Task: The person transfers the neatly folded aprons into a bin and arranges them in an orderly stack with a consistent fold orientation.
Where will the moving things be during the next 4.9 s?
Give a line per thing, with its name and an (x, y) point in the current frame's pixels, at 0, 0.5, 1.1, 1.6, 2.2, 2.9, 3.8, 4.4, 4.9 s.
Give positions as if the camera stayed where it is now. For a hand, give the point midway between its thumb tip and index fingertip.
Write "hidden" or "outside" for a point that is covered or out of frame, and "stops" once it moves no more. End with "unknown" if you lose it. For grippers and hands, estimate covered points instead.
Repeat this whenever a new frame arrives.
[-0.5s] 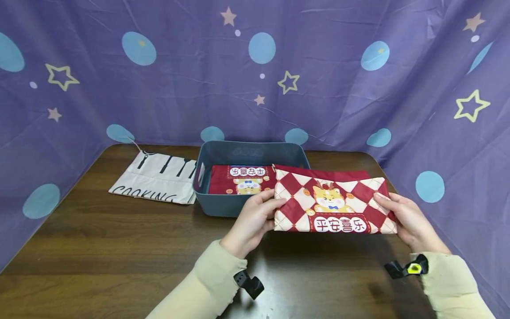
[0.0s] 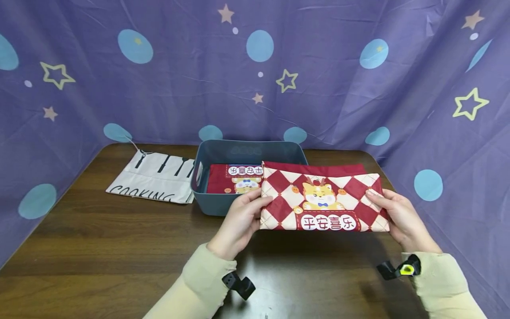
red and cream checkered cat apron: (321, 198) (310, 197) (300, 196) (291, 195) (279, 192) (269, 187) (262, 178) (260, 172) (260, 167)
left hand: (265, 191) (251, 190) (238, 189) (230, 188) (218, 185) (208, 181) (202, 173) (203, 167) (206, 163)
right hand: (361, 192) (352, 193) (344, 192) (336, 190) (328, 186) (318, 183) (310, 172) (306, 165) (304, 163)

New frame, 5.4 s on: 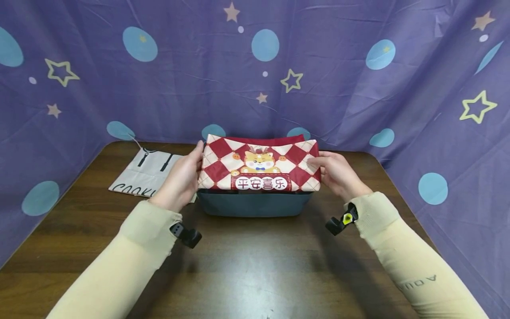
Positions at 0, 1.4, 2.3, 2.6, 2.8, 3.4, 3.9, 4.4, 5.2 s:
red and cream checkered cat apron: (259, 164) (253, 180) stops
left hand: (203, 145) (176, 141) (172, 144) (172, 147) (174, 150) (178, 160) (175, 169) (166, 176) (155, 191)
right hand: (301, 156) (309, 149) (296, 148) (290, 150) (284, 153) (273, 163) (265, 169) (257, 178) (246, 193)

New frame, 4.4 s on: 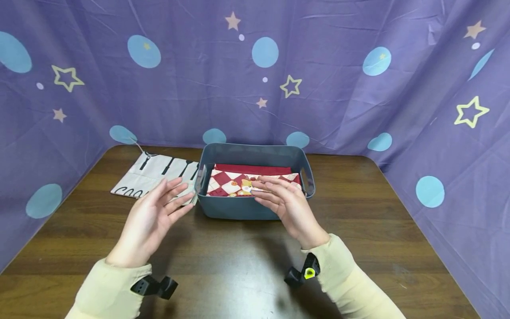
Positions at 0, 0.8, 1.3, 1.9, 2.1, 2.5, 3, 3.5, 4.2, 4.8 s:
left hand: (169, 178) (158, 193) (152, 197) (143, 200) (142, 199) (137, 199) (134, 197) unknown
right hand: (257, 180) (247, 195) (231, 205) (211, 217) (205, 220) (198, 223) (189, 228) (185, 222) (181, 215) (177, 213)

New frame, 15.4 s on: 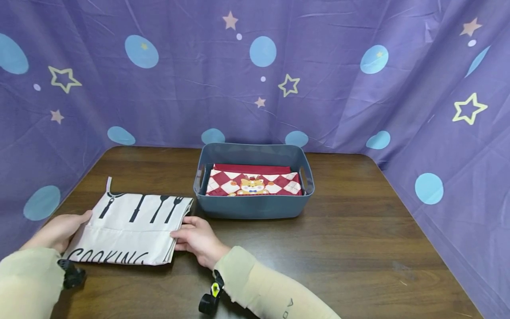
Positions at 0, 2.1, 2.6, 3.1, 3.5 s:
white COOKING apron with utensil print: (130, 229) (126, 210) (132, 201) (148, 196) (158, 196)
right hand: (167, 227) (164, 205) (175, 193) (193, 184) (206, 184)

